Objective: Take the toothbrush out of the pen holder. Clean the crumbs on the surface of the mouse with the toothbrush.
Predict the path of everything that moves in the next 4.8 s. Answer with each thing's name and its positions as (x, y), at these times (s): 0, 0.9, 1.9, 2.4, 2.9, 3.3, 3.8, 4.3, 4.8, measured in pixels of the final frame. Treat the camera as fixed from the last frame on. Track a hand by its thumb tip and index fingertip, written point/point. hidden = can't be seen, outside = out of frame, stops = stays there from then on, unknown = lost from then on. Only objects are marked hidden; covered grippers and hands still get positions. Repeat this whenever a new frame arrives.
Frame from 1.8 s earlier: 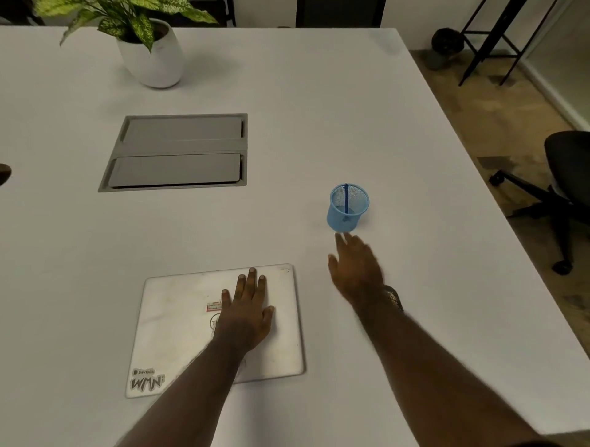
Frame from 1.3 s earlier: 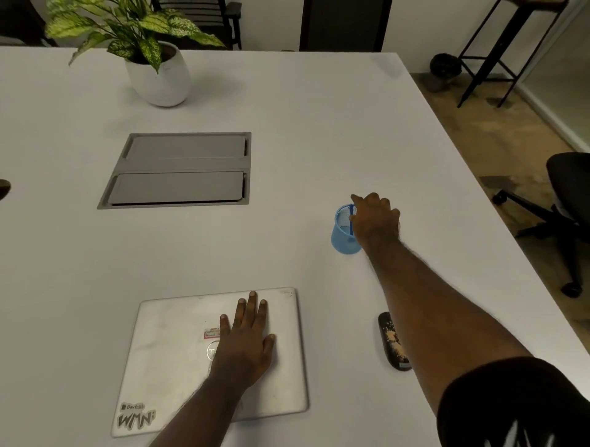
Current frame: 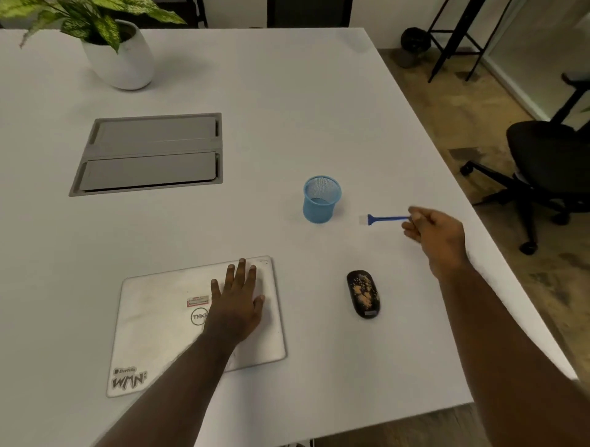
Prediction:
small blue brush with white bristles: (387, 218) (382, 275) (471, 322) outside outside outside outside outside outside
black wireless mouse: (363, 294) (366, 295) (443, 349) outside outside outside outside outside outside
left hand: (260, 294)/(251, 264) (343, 296)/(350, 302) (416, 342)/(423, 333) outside outside outside outside outside outside
right hand: (415, 216)/(410, 211) (395, 294)/(385, 291) (479, 361)/(472, 352) outside outside outside outside outside outside

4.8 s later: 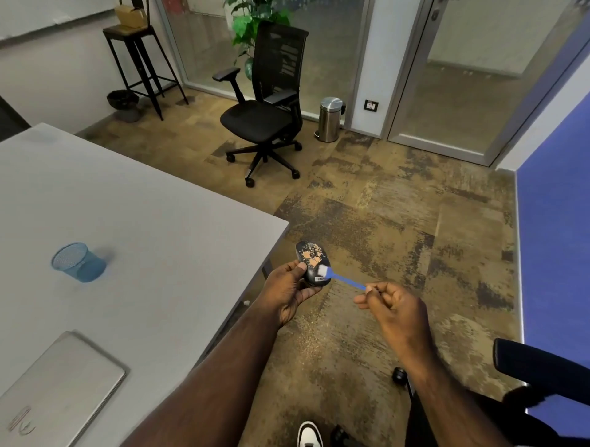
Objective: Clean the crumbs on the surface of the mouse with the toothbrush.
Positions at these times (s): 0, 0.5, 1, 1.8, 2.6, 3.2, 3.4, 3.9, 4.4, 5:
small blue brush with white bristles: (345, 280) (352, 272) (355, 266) (356, 261) (353, 257) (352, 269) (348, 279) (352, 268) (358, 266) (348, 280)
black wireless mouse: (313, 263) (316, 269) (317, 269) (318, 275) (316, 276) (311, 274) (313, 274) (316, 276) (318, 277) (318, 286)
left hand: (305, 266)/(315, 264) (305, 270)/(316, 267) (305, 272)/(318, 267) (306, 278)/(318, 274) (304, 279)/(318, 276) (299, 277)/(312, 275) (301, 277)/(314, 275) (303, 278)/(316, 276) (304, 278)/(318, 275) (307, 284)/(317, 284)
right hand: (368, 290)/(363, 291) (377, 282)/(371, 283) (379, 273)/(374, 275) (377, 265)/(373, 267) (373, 261)/(367, 263) (373, 273)/(371, 272) (371, 281)/(367, 281) (374, 274)/(370, 276) (379, 271)/(376, 271) (368, 285)/(365, 287)

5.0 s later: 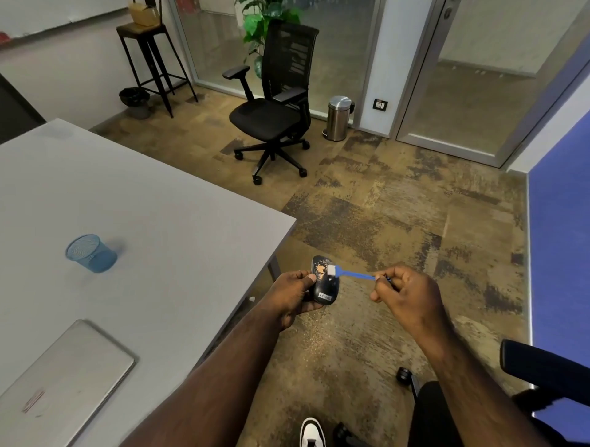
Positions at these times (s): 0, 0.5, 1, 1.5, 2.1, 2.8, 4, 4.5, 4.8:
small blue brush with white bristles: (355, 275) (368, 275) (365, 281) (359, 280) (355, 261) (349, 260) (355, 267) (349, 275) (345, 274)
right hand: (375, 279)/(372, 281) (382, 279)/(381, 282) (379, 284)/(377, 286) (380, 284)/(377, 285) (372, 262)/(369, 263) (369, 262)/(366, 264) (373, 268)/(371, 271) (367, 282)/(363, 282) (364, 281)/(360, 280)

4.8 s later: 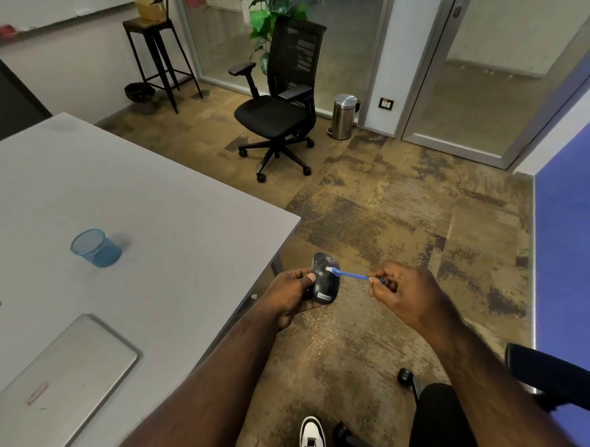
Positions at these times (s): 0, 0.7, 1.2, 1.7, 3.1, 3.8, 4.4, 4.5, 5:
small blue brush with white bristles: (352, 275) (345, 299) (346, 267) (353, 264) (336, 269) (362, 261) (366, 261) (350, 265) (368, 267)
black wireless mouse: (324, 278) (321, 273) (331, 284) (332, 284) (333, 287) (331, 291) (330, 290) (328, 290) (326, 280)
left hand: (313, 277)/(324, 277) (309, 273)/(322, 274) (318, 282)/(333, 281) (318, 282)/(330, 284) (321, 285)/(331, 284) (323, 289)/(328, 280) (323, 289)/(328, 280) (321, 286)/(326, 278) (313, 281)/(326, 279)
right hand: (371, 282)/(368, 281) (366, 300)/(366, 300) (363, 263)/(364, 267) (373, 261)/(371, 264) (351, 266)/(350, 269) (373, 258)/(372, 264) (376, 256)/(374, 263) (370, 263)/(369, 268) (381, 266)/(380, 272)

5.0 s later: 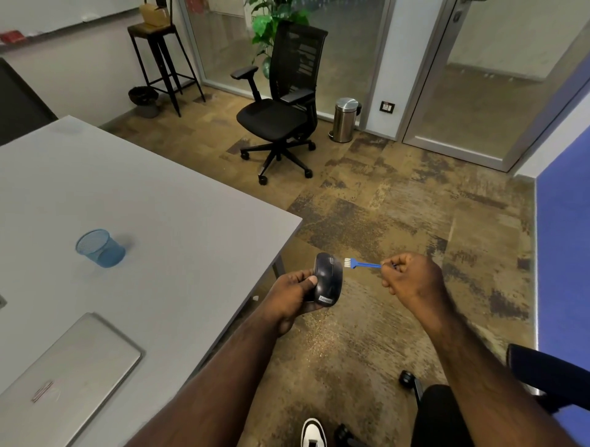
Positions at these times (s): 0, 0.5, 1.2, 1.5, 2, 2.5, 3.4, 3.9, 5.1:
small blue brush with white bristles: (369, 265) (345, 283) (374, 251) (373, 248) (353, 254) (352, 266) (344, 273) (353, 257) (344, 279)
black wireless mouse: (327, 279) (322, 272) (324, 274) (324, 274) (324, 274) (323, 272) (328, 279) (330, 282) (315, 274)
left hand: (314, 279)/(328, 278) (307, 274)/(320, 276) (310, 278)/(323, 268) (307, 279)/(322, 271) (307, 278)/(321, 270) (308, 275)/(323, 268) (316, 279)/(324, 269) (321, 282)/(325, 269) (301, 278)/(316, 274)
right hand: (382, 265)/(380, 271) (370, 276)/(368, 281) (392, 252)/(388, 254) (392, 250)/(388, 253) (378, 259)/(370, 256) (370, 275)/(364, 270) (360, 269)/(360, 270) (367, 255)/(366, 258) (361, 278)/(362, 277)

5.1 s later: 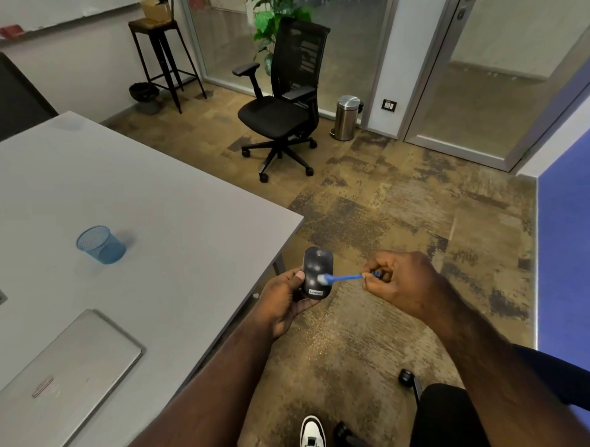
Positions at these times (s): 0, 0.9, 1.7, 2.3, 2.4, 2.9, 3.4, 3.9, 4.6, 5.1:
small blue brush with white bristles: (346, 277) (343, 272) (354, 249) (352, 243) (336, 267) (364, 248) (351, 247) (356, 265) (326, 301) (338, 275)
black wireless mouse: (317, 273) (308, 261) (320, 265) (325, 270) (324, 271) (325, 271) (327, 272) (319, 270) (315, 264) (315, 264)
left hand: (302, 276)/(317, 272) (296, 271)/(307, 267) (307, 271)/(317, 260) (308, 275)/(320, 263) (309, 276)/(320, 263) (308, 276)/(320, 263) (313, 275)/(324, 261) (304, 275)/(315, 261) stops
right hand: (364, 276)/(364, 276) (363, 284)/(362, 281) (370, 255)/(369, 254) (366, 248)/(366, 248) (352, 269)/(355, 270) (375, 252)/(376, 251) (366, 250)/(367, 250) (372, 262)/(374, 267) (344, 302)/(347, 299) (352, 281)/(357, 283)

